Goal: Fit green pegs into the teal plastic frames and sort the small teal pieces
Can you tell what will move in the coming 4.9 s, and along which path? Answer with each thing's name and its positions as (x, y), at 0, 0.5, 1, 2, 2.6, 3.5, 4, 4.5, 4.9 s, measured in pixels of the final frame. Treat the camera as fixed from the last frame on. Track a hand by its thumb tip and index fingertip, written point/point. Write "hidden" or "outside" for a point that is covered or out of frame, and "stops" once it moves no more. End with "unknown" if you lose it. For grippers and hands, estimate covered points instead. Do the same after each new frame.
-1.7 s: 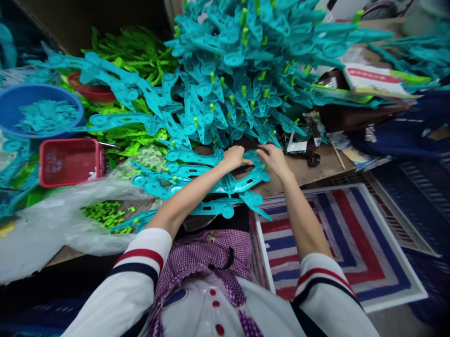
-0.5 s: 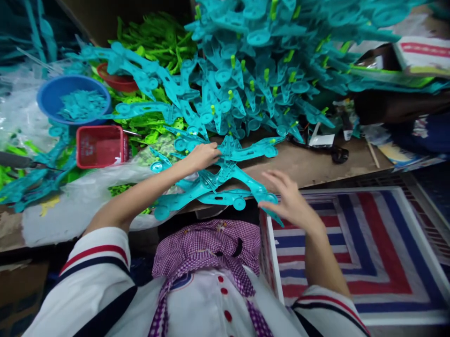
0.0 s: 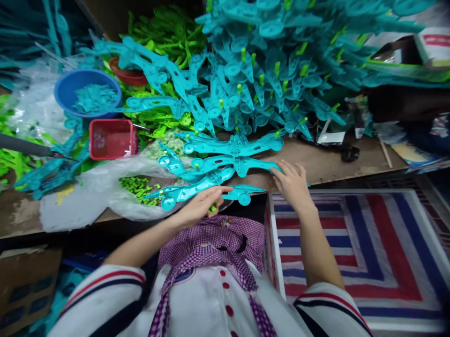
teal plastic frame: (221, 194) (221, 194) (221, 194) (221, 194) (221, 194) (213, 188) (211, 187) stops
left hand: (224, 187)/(233, 190) (253, 176)/(260, 180) (287, 159)/(287, 163) (281, 179)/(274, 177) (270, 167)/(267, 164) (242, 195)/(241, 183) (242, 195)/(243, 186) (244, 195)/(243, 192) (245, 194)/(244, 193)
right hand: (277, 176)/(267, 168) (253, 192)/(249, 187) (320, 162)/(307, 166) (290, 173)/(289, 176) (268, 189)/(272, 181) (258, 187)/(254, 181) (250, 183)/(246, 181) (248, 184)/(245, 184) (246, 185)/(243, 186)

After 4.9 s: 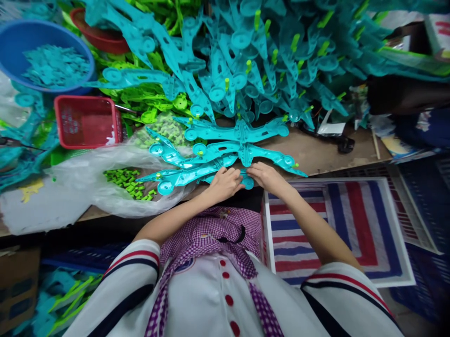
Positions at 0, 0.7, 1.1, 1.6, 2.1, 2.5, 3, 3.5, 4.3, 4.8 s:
teal plastic frame: (245, 154) (247, 155) (244, 151) (263, 132) (238, 136) (238, 140) stops
teal plastic frame: (213, 178) (218, 189) stops
left hand: (248, 186)/(245, 185) (232, 167)/(232, 167) (229, 164)/(226, 167) (225, 164)/(225, 166) (215, 168)/(216, 167) (216, 182)/(218, 173) (206, 183)/(210, 167) (223, 191)/(227, 172) (238, 172)/(239, 157) (240, 172)/(239, 168)
right hand: (248, 176)/(243, 177) (282, 158)/(278, 158) (274, 159)/(271, 156) (280, 127)/(279, 134) (270, 142)/(269, 133) (247, 124)/(243, 118) (206, 196)/(205, 190) (220, 196)/(224, 193) (247, 154)/(245, 154) (244, 155)/(240, 155)

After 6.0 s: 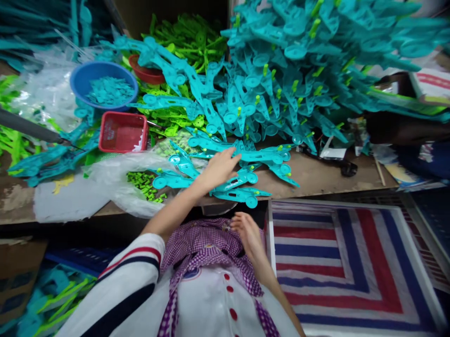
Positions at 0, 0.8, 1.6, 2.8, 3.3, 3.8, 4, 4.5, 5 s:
teal plastic frame: (240, 150) (243, 152) (248, 181) outside outside outside hidden hidden hidden
teal plastic frame: (247, 156) (250, 162) (246, 187) outside outside outside hidden hidden hidden
teal plastic frame: (211, 183) (217, 183) (236, 192) outside outside (266, 12) hidden hidden hidden
teal plastic frame: (221, 194) (226, 194) (233, 207) outside outside (267, 22) hidden hidden hidden
bunch of teal plastic frames: (191, 82) (191, 82) (191, 82) (191, 82) (191, 82) (191, 82) (191, 82) (164, 28) (160, 38)
left hand: (237, 174)/(242, 157) (232, 163)/(241, 150) (235, 205)/(245, 183) outside unknown
right hand: (244, 215)/(240, 215) (228, 193)/(223, 192) (237, 209)/(238, 197) unknown

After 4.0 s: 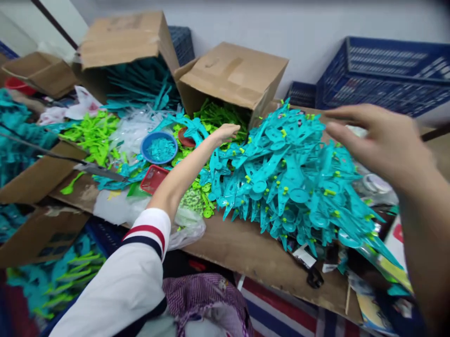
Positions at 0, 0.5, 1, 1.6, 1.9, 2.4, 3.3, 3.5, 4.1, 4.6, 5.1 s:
bunch of teal plastic frames: (197, 134) (203, 146) (200, 158) (205, 162) (206, 165) (208, 157) (194, 164) (188, 164) (180, 194) (168, 204) (160, 216)
left hand: (237, 128)/(237, 131) (220, 172)/(213, 158) (197, 183)/(196, 173) (190, 160)/(179, 153) (193, 158)/(187, 154) (204, 163)/(195, 156) (186, 190)/(184, 183) (181, 187)/(183, 181) (182, 224)/(184, 219) (173, 229)/(176, 222) (167, 232)/(171, 226)
right hand: (331, 134)/(322, 120) (200, 237)/(197, 236) (200, 177)/(204, 172) (216, 169)/(225, 171) (212, 168)/(218, 171) (206, 164)/(210, 167) (190, 184)/(197, 179) (184, 186)/(190, 179) (184, 225)/(186, 220) (202, 190)/(202, 183) (198, 176)/(200, 169)

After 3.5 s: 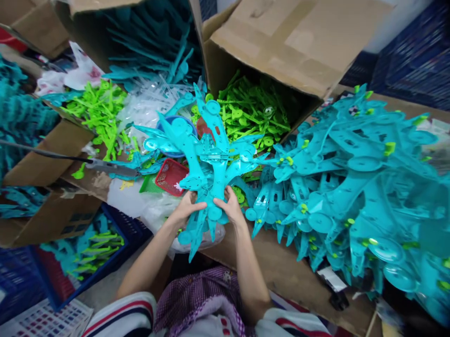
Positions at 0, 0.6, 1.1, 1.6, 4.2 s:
bunch of teal plastic frames: (212, 164) (201, 205) (181, 214) (169, 227) (248, 241)
left hand: (209, 203)/(208, 188) (208, 243)/(208, 231) (197, 245)/(197, 230) (191, 249)/(192, 235) (253, 242)/(251, 241)
right hand: (212, 198)/(217, 186) (208, 240)/(210, 233) (230, 200)/(229, 188) (222, 177)/(224, 167) (243, 236)/(254, 228)

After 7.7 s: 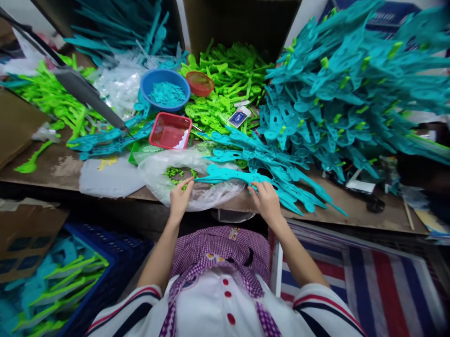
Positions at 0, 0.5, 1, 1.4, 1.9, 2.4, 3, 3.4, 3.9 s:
teal plastic frame: (236, 176) (240, 183) (236, 206) (238, 210) (239, 207) (237, 200) (243, 197) (248, 202) (244, 199)
handful of small green pegs: (184, 189) (182, 197) (184, 198) (188, 196) (189, 196) (189, 202) (224, 188) (237, 195) (243, 198)
left hand: (197, 181)/(197, 181) (195, 191)/(192, 182) (195, 190)/(195, 197) (196, 191)/(200, 194) (196, 192)/(199, 195) (192, 188)/(196, 187) (223, 175)/(230, 175) (250, 179)/(249, 185) (261, 199)/(258, 201)
right hand: (250, 187)/(251, 183) (269, 194)/(264, 189) (245, 181)/(240, 175) (204, 179)/(204, 180) (200, 183)/(200, 184) (209, 201)/(205, 190) (224, 198)/(220, 194) (286, 194)/(280, 189) (288, 195)/(289, 197)

